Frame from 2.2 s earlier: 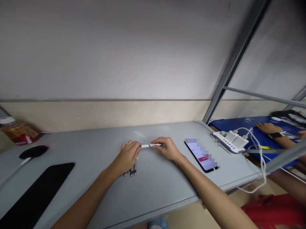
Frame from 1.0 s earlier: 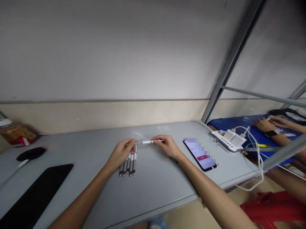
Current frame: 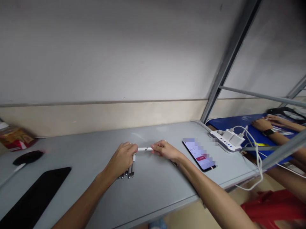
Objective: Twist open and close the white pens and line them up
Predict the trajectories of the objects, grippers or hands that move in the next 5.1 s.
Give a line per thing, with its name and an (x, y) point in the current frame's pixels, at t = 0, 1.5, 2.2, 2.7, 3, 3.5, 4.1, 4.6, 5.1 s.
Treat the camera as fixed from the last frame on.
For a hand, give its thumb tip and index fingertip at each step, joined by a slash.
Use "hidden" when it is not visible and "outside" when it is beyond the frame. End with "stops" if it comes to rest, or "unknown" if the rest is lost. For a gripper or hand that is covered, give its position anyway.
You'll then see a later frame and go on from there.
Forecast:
white pen with grey grip: (143, 149) (167, 140) (163, 151) (166, 153) (166, 153) hidden hidden hidden hidden
white pen with grey grip: (133, 162) (138, 161) (143, 161) (143, 160) (143, 160) (147, 155) (145, 147) stops
left hand: (133, 151)/(135, 157) (141, 154)/(139, 152) (147, 164)/(148, 162) (147, 162)/(146, 161) (147, 162)/(146, 162) (144, 159)/(145, 157) (141, 150)/(143, 149) (133, 150)/(137, 154) (139, 149)/(139, 153)
right hand: (151, 147)/(154, 155) (166, 129)/(164, 128) (157, 143)/(160, 140) (161, 144)/(163, 139) (162, 143)/(163, 139) (151, 153)/(148, 144) (153, 143)/(154, 153) (151, 147)/(149, 147) (154, 144)/(154, 148)

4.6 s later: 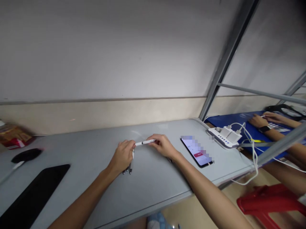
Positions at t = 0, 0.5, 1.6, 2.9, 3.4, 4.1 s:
left hand: (131, 148)/(135, 151) (136, 146)/(137, 150) (136, 147)/(141, 144) (137, 148)/(138, 150) stops
right hand: (148, 144)/(147, 144) (152, 141)/(151, 145) (155, 141)/(152, 140) (150, 141)/(147, 143) (150, 144)/(150, 145) (150, 146)/(150, 147)

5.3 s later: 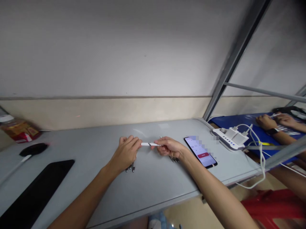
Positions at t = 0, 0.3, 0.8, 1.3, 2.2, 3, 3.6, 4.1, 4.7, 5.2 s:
white pen with grey grip: (147, 144) (168, 136) (170, 136) (169, 136) (164, 151) stops
white pen with grey grip: (134, 157) (134, 157) (134, 157) (136, 156) (139, 156) (139, 155) (144, 145) (145, 142) stops
left hand: (139, 146)/(141, 149) (137, 145)/(138, 142) (137, 149)/(139, 147) (141, 150)/(140, 148) (144, 153)/(144, 153) (143, 154)/(142, 153) (142, 147)/(144, 145) (138, 144)/(139, 147) (135, 143)/(137, 147) (139, 144)/(139, 146)
right hand: (154, 143)/(153, 149) (167, 125)/(164, 126) (168, 126)/(168, 121) (168, 126)/(167, 123) (158, 139)/(159, 139) (163, 132)/(162, 132) (153, 139)/(154, 143) (154, 137)/(157, 148) (153, 139)/(153, 144) (153, 142)/(152, 137)

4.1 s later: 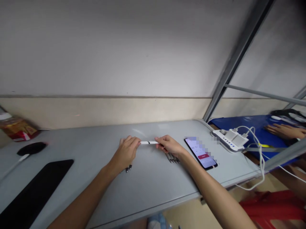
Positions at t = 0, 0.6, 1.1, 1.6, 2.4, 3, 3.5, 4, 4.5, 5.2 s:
right hand: (156, 137)/(157, 148) (154, 140)/(154, 144) (154, 143)/(153, 138) (155, 144)/(152, 141) (162, 139)/(158, 138) (158, 141)/(154, 139) (153, 144)/(151, 144) (153, 147)/(152, 139) (154, 142)/(154, 146) (154, 144)/(154, 146)

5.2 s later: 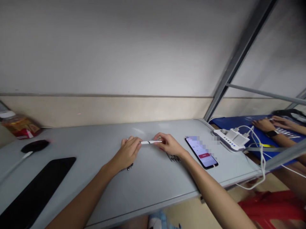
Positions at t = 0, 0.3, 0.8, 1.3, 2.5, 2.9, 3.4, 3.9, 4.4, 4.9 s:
white pen with grey grip: (146, 142) (146, 142) (146, 140) (171, 137) (169, 137) (163, 145) (163, 148) (163, 148) hidden hidden
white pen with grey grip: hidden hidden hidden (133, 153) (136, 152) (136, 152) (137, 152) (138, 150) (145, 144) (147, 140)
left hand: (142, 145)/(144, 147) (141, 145)/(142, 148) (140, 144)/(143, 146) (134, 146)/(135, 142) (141, 149)/(141, 149) (140, 149)/(140, 149) (140, 149)/(141, 148) (142, 149)/(142, 148) (146, 147)/(146, 145) (140, 143)/(141, 146)
right hand: (155, 142)/(156, 144) (154, 146)/(152, 139) (155, 137)/(155, 141) (172, 123)/(171, 123) (169, 125)/(167, 125) (158, 135)/(157, 133) (157, 140)/(158, 136) (159, 137)/(159, 135) (152, 142)/(152, 143) (156, 136)/(157, 147)

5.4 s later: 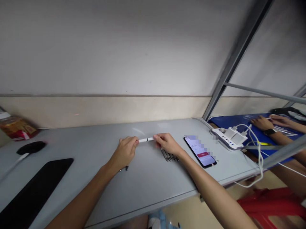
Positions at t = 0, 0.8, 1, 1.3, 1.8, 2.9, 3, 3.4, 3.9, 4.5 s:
white pen with grey grip: (144, 140) (145, 142) (145, 142) (146, 140) (147, 139) (145, 142) (144, 142) (144, 142) (144, 144) (166, 136)
left hand: (136, 143)/(138, 147) (140, 145)/(140, 146) (139, 144)/(139, 149) (137, 144)/(142, 142) (137, 143)/(141, 143) (139, 145)/(141, 147) (139, 144)/(141, 147) (139, 144)/(141, 147) (137, 145)/(137, 150) (138, 142)/(138, 141)
right hand: (153, 139)/(152, 141) (153, 143)/(151, 139) (154, 143)/(152, 143) (159, 139)/(155, 138) (158, 138)/(154, 137) (154, 139)/(155, 146) (153, 144)/(154, 142) (154, 140)/(155, 146) (152, 143)/(150, 144) (168, 124)/(163, 125)

